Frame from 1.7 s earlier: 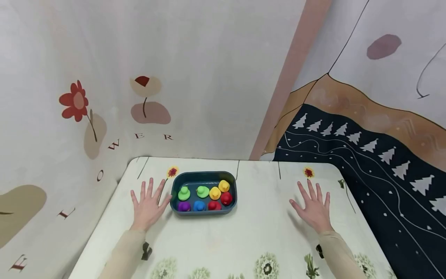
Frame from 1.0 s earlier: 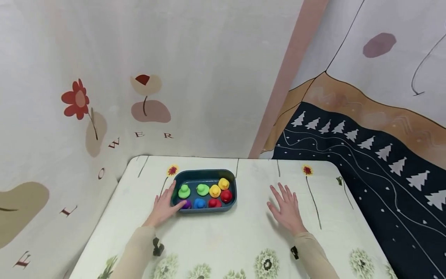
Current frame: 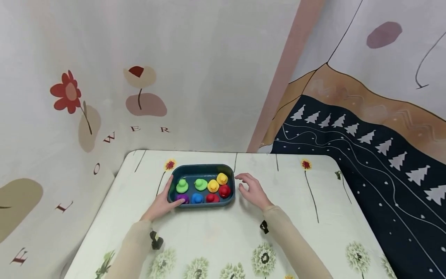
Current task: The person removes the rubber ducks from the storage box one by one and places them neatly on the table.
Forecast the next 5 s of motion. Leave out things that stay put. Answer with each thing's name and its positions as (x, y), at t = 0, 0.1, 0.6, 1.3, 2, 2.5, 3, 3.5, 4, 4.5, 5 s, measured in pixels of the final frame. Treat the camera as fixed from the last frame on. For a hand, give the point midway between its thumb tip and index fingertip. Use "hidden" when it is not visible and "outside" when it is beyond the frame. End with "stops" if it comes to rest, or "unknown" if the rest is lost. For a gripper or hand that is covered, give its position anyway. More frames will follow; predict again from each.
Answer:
green rubber duck: (182, 186) (182, 186) (182, 186) (182, 186) (182, 186) (181, 187) (182, 188) (183, 188) (184, 183) (191, 181) (199, 176)
right hand: (231, 182) (228, 181) (208, 180) (184, 176) (175, 180) (173, 185) (173, 185) (176, 184) (178, 180) (184, 178) (193, 173)

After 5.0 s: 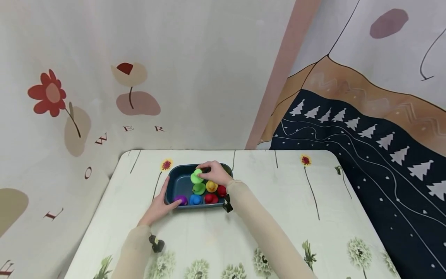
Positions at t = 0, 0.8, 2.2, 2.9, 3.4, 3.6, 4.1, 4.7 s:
green rubber duck: (197, 177) (222, 167) (248, 184) stops
right hand: (190, 174) (217, 164) (242, 179) (242, 180) (243, 172) (240, 171) (232, 169) (211, 172)

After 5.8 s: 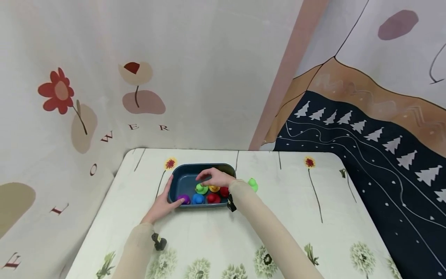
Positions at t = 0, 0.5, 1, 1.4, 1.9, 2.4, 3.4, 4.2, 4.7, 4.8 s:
green rubber duck: (201, 188) (201, 189) (201, 189) (201, 188) (207, 176) (220, 169) (251, 173) (263, 181) (263, 185) (264, 185)
right hand: (192, 183) (193, 186) (193, 187) (192, 185) (199, 173) (212, 166) (246, 169) (259, 176) (259, 181) (259, 181)

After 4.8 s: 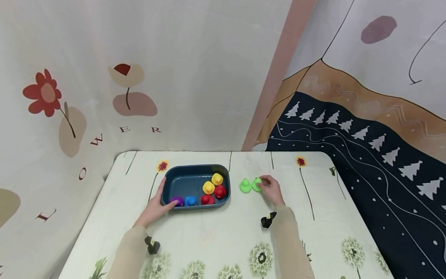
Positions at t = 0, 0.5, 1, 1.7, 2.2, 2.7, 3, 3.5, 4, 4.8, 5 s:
right hand: (252, 181) (252, 182) (252, 182) (246, 170) (223, 173) (207, 179) (203, 182) (196, 190) (195, 190) (197, 183) (200, 180)

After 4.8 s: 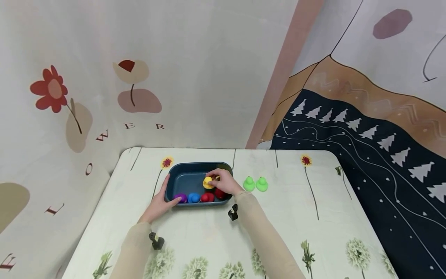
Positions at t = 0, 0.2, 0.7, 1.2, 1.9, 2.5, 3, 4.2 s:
yellow rubber duck: (208, 183) (211, 180) (224, 171) (239, 171) (264, 174) (275, 181) (275, 183) (274, 185)
right hand: (201, 180) (203, 177) (217, 169) (233, 169) (258, 171) (271, 177) (270, 180) (265, 175)

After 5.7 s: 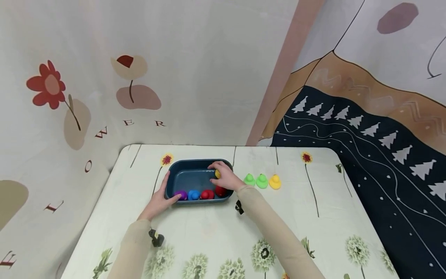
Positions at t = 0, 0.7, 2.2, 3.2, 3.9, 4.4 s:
yellow rubber duck: (218, 174) (211, 182) (210, 183) (239, 179) (269, 181) (286, 181)
right hand: (203, 175) (202, 181) (200, 180) (231, 176) (261, 178) (279, 177)

